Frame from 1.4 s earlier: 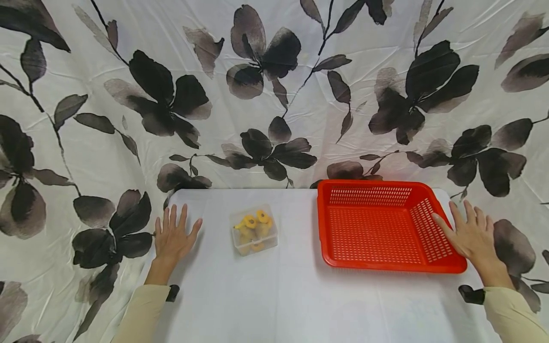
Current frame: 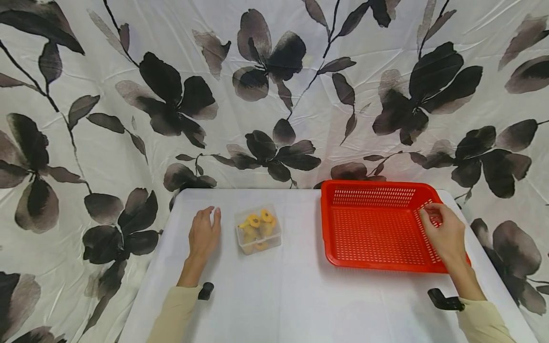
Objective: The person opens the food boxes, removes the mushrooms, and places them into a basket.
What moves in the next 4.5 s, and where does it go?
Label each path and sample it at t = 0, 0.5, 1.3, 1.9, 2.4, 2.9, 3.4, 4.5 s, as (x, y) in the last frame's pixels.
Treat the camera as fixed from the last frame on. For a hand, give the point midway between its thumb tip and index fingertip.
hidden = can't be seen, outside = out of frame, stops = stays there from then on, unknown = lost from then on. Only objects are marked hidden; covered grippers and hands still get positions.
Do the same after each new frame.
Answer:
left hand: (210, 208) (222, 210) (231, 213) (231, 216) (231, 220) (233, 224) (239, 237) (241, 240)
right hand: (414, 208) (392, 208) (352, 213) (323, 215) (300, 222) (278, 241) (262, 255) (257, 248)

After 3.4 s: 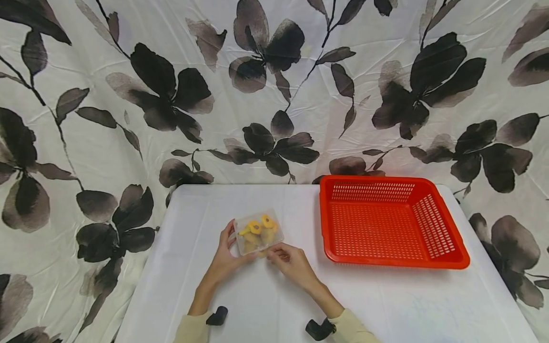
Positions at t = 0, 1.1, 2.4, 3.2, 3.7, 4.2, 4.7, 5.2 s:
left hand: (237, 234) (239, 237) (229, 223) (229, 223) (230, 225) stops
right hand: (261, 252) (255, 245) (265, 217) (259, 198) (259, 193) (262, 193) (265, 201) (250, 218)

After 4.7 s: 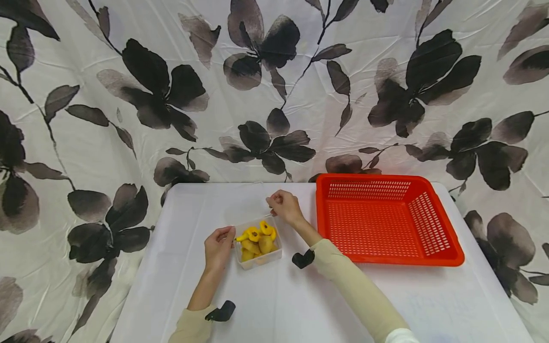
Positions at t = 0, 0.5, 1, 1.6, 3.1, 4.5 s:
small yellow mushroom: (250, 234) (250, 234) (250, 232) (257, 227) (318, 192) (333, 208)
right hand: (261, 200) (246, 217) (241, 232) (247, 229) (309, 190) (324, 206)

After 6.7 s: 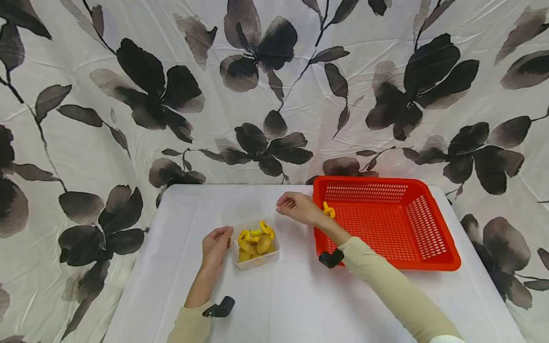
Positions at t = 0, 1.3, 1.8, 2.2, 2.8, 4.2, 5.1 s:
small yellow mushroom: (266, 228) (263, 228) (258, 228) (269, 216) (295, 204) (332, 217) (328, 233)
right hand: (271, 208) (253, 229) (255, 229) (262, 218) (286, 207) (324, 217) (318, 230)

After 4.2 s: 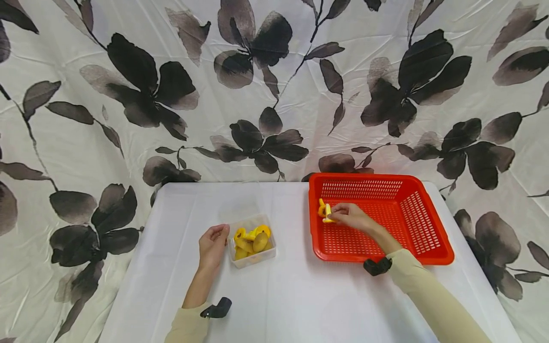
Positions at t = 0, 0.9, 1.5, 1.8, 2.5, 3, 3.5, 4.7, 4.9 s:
small yellow mushroom: (328, 214) (325, 230) stops
right hand: (320, 214) (315, 227) (316, 213) (307, 207) (275, 210) (254, 221) (237, 235) (235, 242) (235, 238)

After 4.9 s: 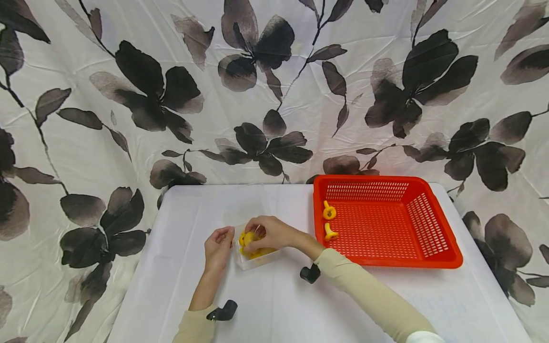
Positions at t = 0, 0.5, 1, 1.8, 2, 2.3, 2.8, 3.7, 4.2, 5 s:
large yellow mushroom: (257, 238) (258, 232) (264, 228) (304, 214) (318, 212) (332, 212) (346, 223) (343, 235) (347, 238) hidden
right hand: (240, 241) (245, 232) (255, 228) (297, 215) (310, 214) (327, 215) (338, 227) (333, 238) (319, 219) (279, 218)

